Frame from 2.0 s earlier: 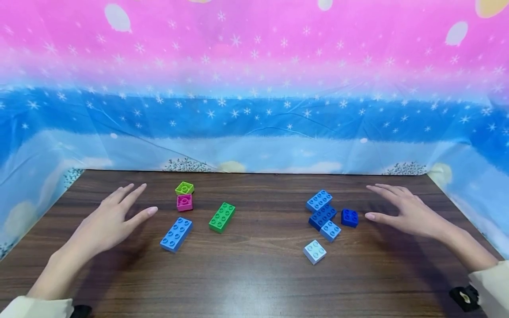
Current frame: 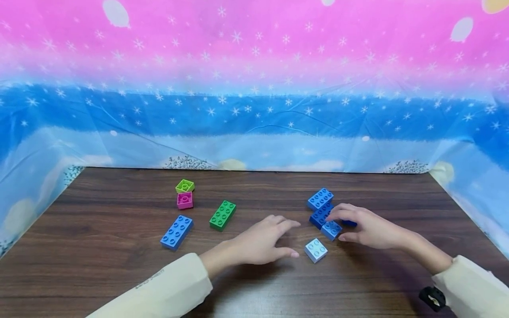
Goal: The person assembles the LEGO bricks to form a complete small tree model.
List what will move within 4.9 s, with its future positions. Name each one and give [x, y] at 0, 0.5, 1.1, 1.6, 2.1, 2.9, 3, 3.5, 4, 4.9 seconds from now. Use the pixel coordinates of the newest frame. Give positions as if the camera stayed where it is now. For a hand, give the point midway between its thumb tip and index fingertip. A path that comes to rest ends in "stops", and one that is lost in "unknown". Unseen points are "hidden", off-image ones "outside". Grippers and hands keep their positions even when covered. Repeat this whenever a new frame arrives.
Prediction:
pale blue 2x2 brick: [316, 250] [316, 250] [316, 253] [295, 245] [280, 242] [276, 239] stops
medium blue 2x2 brick: [331, 230] [332, 231] [331, 231] [331, 231] [331, 230] [331, 228] [329, 227] [322, 224] [310, 225] [285, 231]
left hand: [292, 234] [311, 246] [308, 248] [287, 241] [270, 239] [266, 236] stops
right hand: [322, 227] [322, 229] [322, 229] [321, 228] [322, 228] [322, 225] [321, 224] [313, 221] [302, 223] [279, 229]

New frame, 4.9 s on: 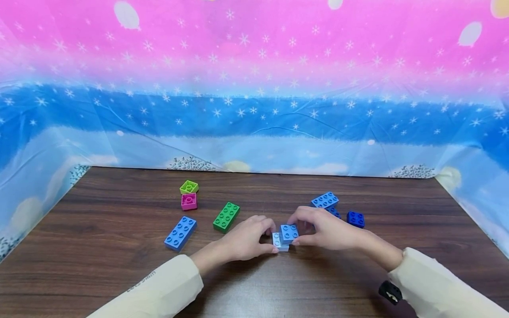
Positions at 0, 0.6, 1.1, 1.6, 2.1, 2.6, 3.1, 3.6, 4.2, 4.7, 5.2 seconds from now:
right hand: [283, 231] [277, 233] [277, 234] [276, 233] [277, 234] [278, 234] [278, 235] [278, 234] [296, 215] [327, 209] [345, 211]

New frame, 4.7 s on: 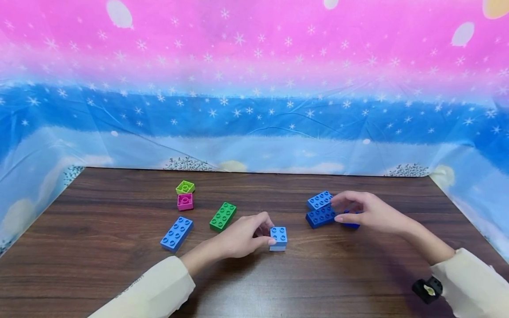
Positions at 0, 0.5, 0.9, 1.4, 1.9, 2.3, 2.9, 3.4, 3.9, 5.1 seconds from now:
dark blue 2x2 brick: [352, 224] [352, 224] [351, 218] [351, 218] [351, 219] [350, 218] [342, 216] [326, 216] [308, 220] [279, 230]
right hand: [323, 208] [341, 210] [341, 215] [340, 215] [340, 216] [340, 215] [332, 214] [318, 214] [300, 217] [274, 228]

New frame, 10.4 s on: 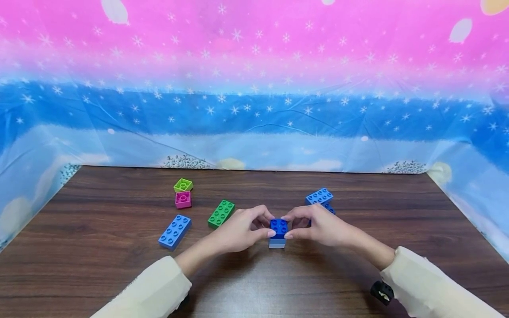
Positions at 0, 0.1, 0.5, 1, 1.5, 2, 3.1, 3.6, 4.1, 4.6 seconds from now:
dark blue 2x4 brick: [330, 208] [330, 208] [330, 208] [330, 208] [330, 208] [317, 214] [317, 216] [314, 215] [307, 214] [299, 216]
right hand: [277, 226] [277, 225] [277, 225] [286, 214] [304, 205] [306, 211] [305, 215] [302, 214] [299, 210] [290, 214]

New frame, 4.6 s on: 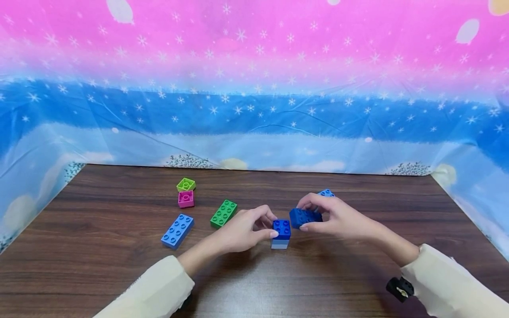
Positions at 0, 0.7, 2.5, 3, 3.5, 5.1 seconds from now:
right hand: [292, 215] [283, 220] stops

